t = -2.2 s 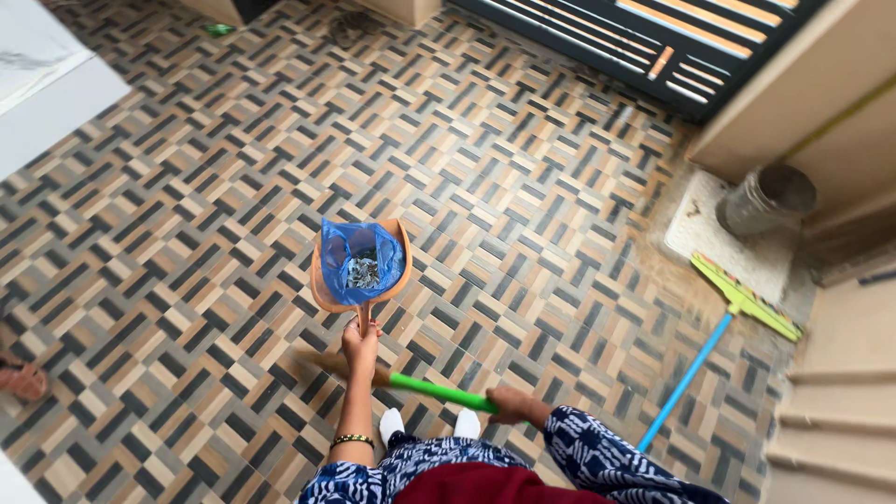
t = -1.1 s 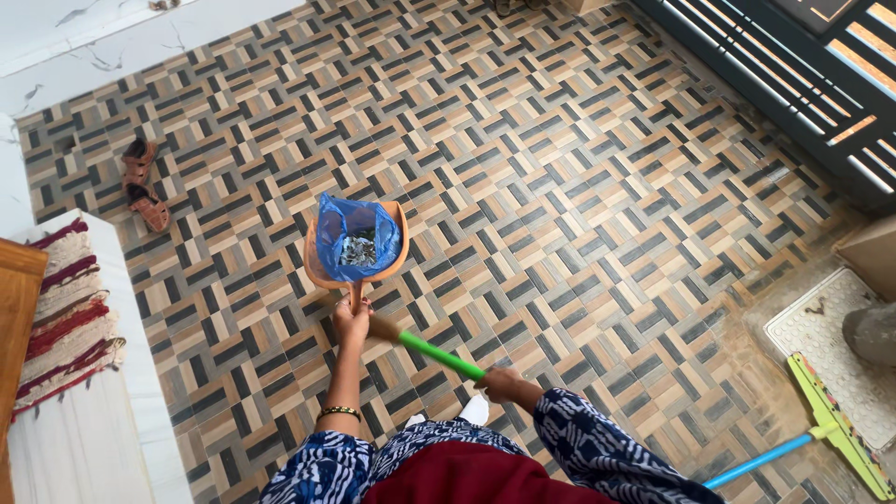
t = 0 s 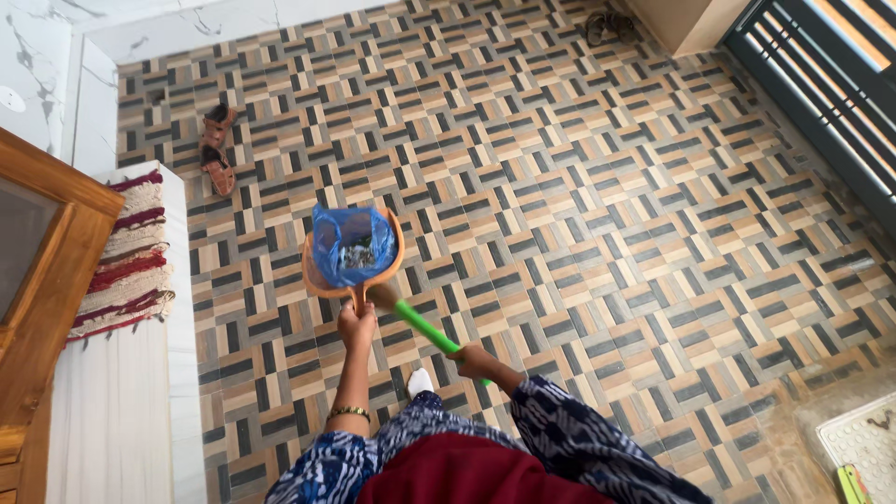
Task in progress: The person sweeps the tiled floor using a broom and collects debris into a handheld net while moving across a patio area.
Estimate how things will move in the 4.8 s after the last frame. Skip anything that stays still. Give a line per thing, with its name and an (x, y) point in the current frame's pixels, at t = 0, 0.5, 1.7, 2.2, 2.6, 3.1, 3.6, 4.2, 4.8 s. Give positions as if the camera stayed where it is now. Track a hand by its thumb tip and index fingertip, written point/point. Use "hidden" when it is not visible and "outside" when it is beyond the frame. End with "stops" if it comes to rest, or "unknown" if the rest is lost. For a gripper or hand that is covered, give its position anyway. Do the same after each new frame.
orange dustpan with blue bag: (353, 251) (343, 226) (334, 209) (328, 212) (335, 187) (340, 182) (341, 180) (341, 172) (328, 148)
green-handled broom: (409, 314) (491, 291) (483, 232) (397, 275) (488, 214) (397, 234) (492, 197) (394, 216) (489, 151)
left hand: (370, 302)/(369, 303) (357, 277)/(353, 276) (342, 261)/(342, 259) (339, 262)/(337, 258) (345, 235)/(344, 233) (351, 230)/(352, 228) (356, 228)/(354, 225) (357, 216)/(357, 215) (342, 193)/(343, 193)
right hand: (462, 368)/(446, 351) (515, 340)/(512, 325) (481, 287)/(483, 275) (445, 305)/(436, 298) (490, 250)/(495, 256) (444, 266)/(437, 259) (501, 238)/(502, 230) (442, 240)/(429, 238) (475, 189)/(484, 183)

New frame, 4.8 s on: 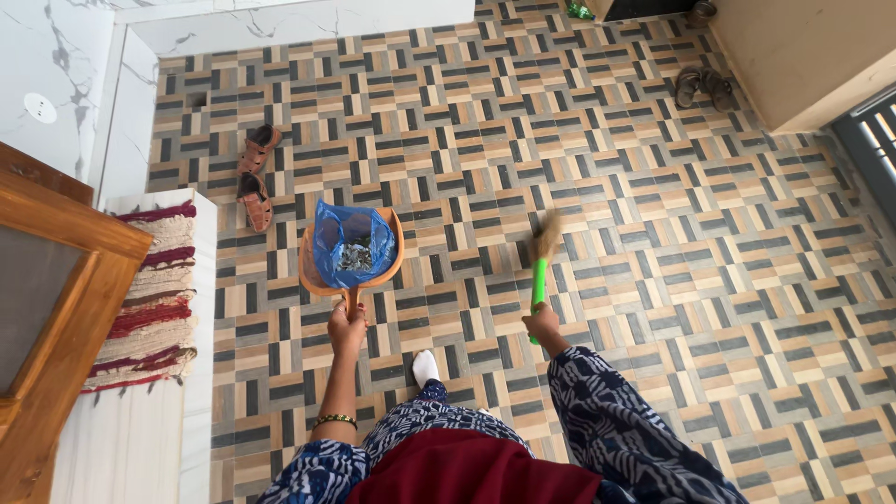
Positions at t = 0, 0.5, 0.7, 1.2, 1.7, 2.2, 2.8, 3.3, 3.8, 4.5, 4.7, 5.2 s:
orange dustpan with blue bag: (351, 249) (342, 240) (333, 232) (313, 230) (319, 207) (331, 184) (350, 164) (363, 161) (364, 146) (358, 102) (356, 99) (346, 90)
green-handled broom: (540, 270) (397, 292) (415, 285) (487, 228) (401, 252) (493, 207) (434, 225) (520, 190) (427, 211) (454, 136) (395, 152) (503, 157)
left hand: (360, 307)/(361, 306) (351, 294)/(351, 292) (341, 285)/(340, 281) (321, 285)/(322, 282) (327, 259)/(328, 257) (338, 234)/(339, 231) (355, 216)/(356, 213) (365, 209)/(364, 209) (367, 193)/(366, 192) (355, 147)/(356, 146) (352, 144)/(354, 144) (342, 136)/(343, 136)
right hand: (518, 315)/(528, 306) (440, 338)/(435, 322) (448, 338)/(446, 324) (479, 291)/(483, 279) (434, 298)/(429, 288) (483, 266)/(485, 256) (470, 270)/(465, 265) (488, 238)/(504, 228) (462, 255)/(456, 247) (450, 196)/(458, 184) (422, 201)/(422, 192) (489, 199)/(491, 197)

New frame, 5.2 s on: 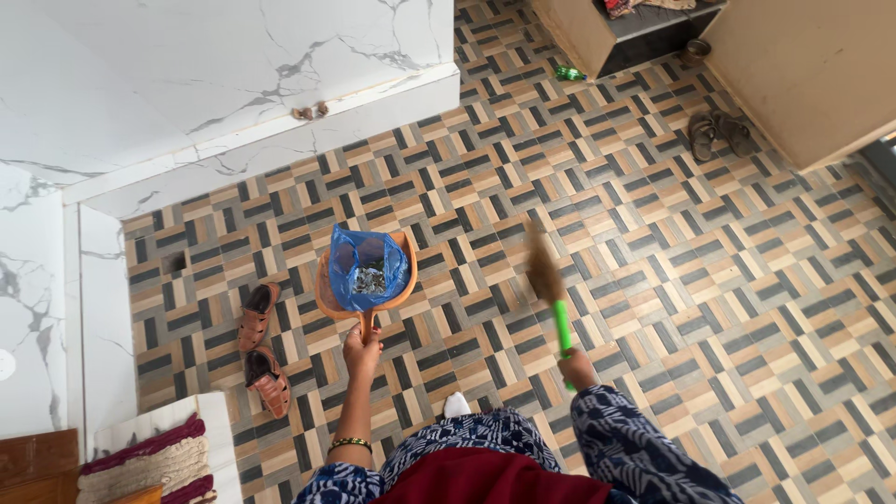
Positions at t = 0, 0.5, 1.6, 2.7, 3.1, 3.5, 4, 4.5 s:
orange dustpan with blue bag: (365, 273) (350, 282) (356, 220) (354, 169) (360, 118) (373, 115) (381, 105) (372, 103)
green-handled broom: (557, 301) (432, 275) (435, 250) (422, 212) (444, 204) (523, 151) (434, 165) (552, 140)
left hand: (374, 331)/(375, 328) (362, 334)/(364, 332) (369, 265)/(369, 264) (363, 213)/(364, 213) (366, 162)/(366, 161) (372, 160)/(372, 156) (377, 149)/(378, 149) (374, 143)/(374, 141)
right hand: (557, 358)/(555, 349) (472, 345)/(470, 326) (487, 298)/(478, 287) (458, 253)/(451, 239) (489, 236)/(482, 233) (501, 188)/(508, 187) (462, 198)/(457, 195) (525, 174)/(531, 174)

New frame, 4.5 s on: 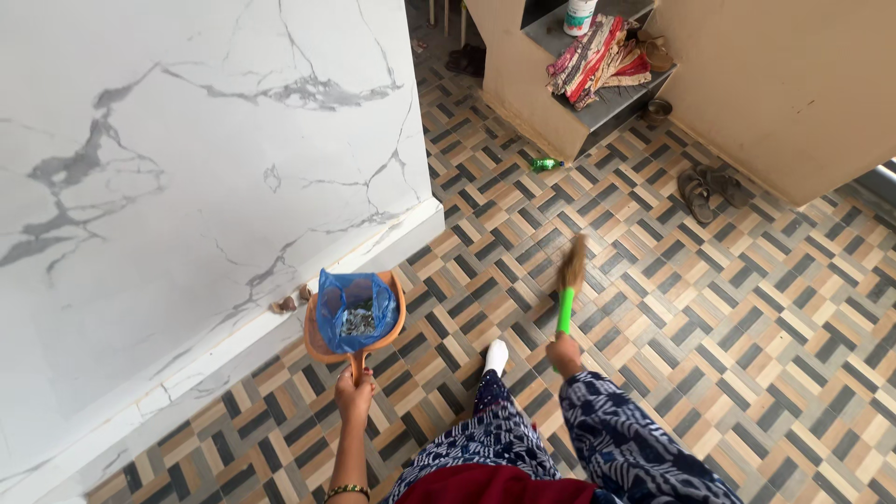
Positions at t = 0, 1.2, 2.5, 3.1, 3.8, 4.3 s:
orange dustpan with blue bag: (354, 315) (413, 206) (475, 105) (488, 108) (517, 124) (540, 129)
green-handled broom: (568, 291) (565, 223) (516, 146) (576, 154) (568, 212) (571, 192)
small green plastic bottle: (545, 164) (545, 164) (545, 164) (656, 202) (845, 231) outside
left hand: (368, 367)/(367, 363) (419, 254)/(418, 254) (458, 142)/(457, 139) (468, 139)/(466, 140) (485, 152)/(486, 151) (509, 155)/(509, 153)
right hand: (550, 339)/(555, 333) (551, 285)/(561, 273) (517, 159)/(525, 158) (530, 183)/(550, 188) (551, 248)/(555, 249) (546, 250)/(549, 240)

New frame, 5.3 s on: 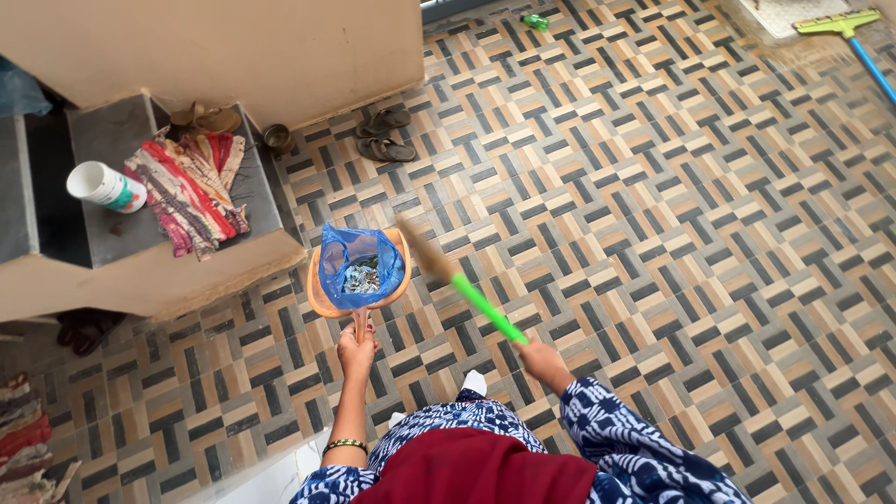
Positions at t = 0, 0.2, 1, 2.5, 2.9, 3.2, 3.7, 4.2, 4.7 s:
orange dustpan with blue bag: (358, 270) (361, 265) (368, 262) (414, 265) (475, 247) (512, 258) (527, 254) (527, 252) (566, 253)
green-handled broom: (461, 284) (451, 338) (477, 316) (607, 340) (633, 460) (585, 399) (660, 375) (642, 430) (673, 381)
left hand: (370, 324)/(368, 322) (372, 318)/(370, 315) (374, 314)/(372, 312) (409, 314)/(406, 316) (453, 296)/(451, 293) (480, 302)/(478, 295) (493, 298)/(491, 293) (499, 295)/(499, 291) (533, 296)/(532, 292)
right hand: (519, 353)/(510, 341) (525, 378)/(515, 375) (546, 381)/(533, 371) (609, 429)/(620, 425) (581, 499)/(586, 500) (544, 432)/(548, 434) (602, 425)/(618, 425) (587, 444)/(590, 445) (622, 457)/(640, 441)

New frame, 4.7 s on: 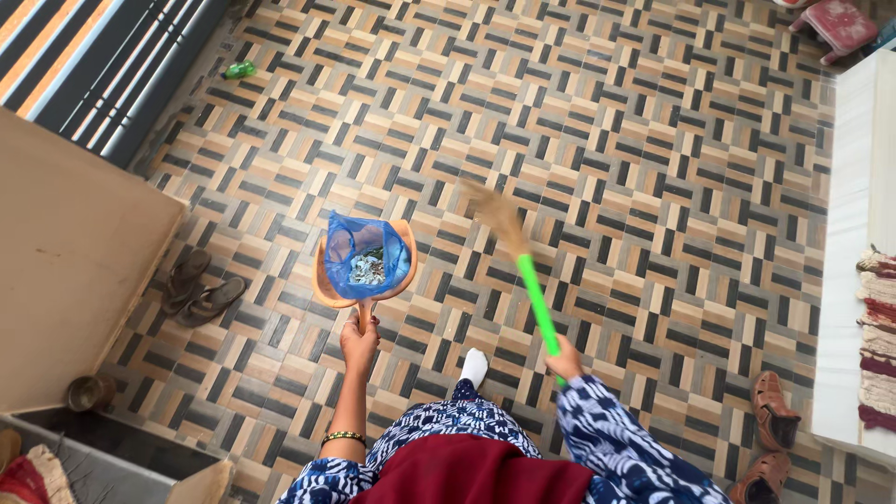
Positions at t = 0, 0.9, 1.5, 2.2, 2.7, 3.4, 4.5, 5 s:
orange dustpan with blue bag: (364, 260) (400, 228) (425, 191) (427, 122) (412, 138) (414, 136) (439, 117) (437, 117)
green-handled broom: (526, 267) (515, 248) (610, 250) (575, 169) (573, 198) (609, 172) (618, 170) (538, 175)
left hand: (372, 315)/(371, 312) (404, 284)/(400, 280) (424, 241)/(418, 243) (423, 172)/(417, 167) (411, 183)/(406, 180) (419, 180)/(414, 180) (440, 159)/(430, 159) (439, 159)/(431, 160)
right hand: (545, 354)/(548, 329) (532, 309)/(531, 292) (586, 292)/(590, 292) (564, 244)/(574, 229) (557, 247)/(559, 245) (604, 232)/(610, 220) (608, 228)/(615, 219) (538, 221)/(540, 218)

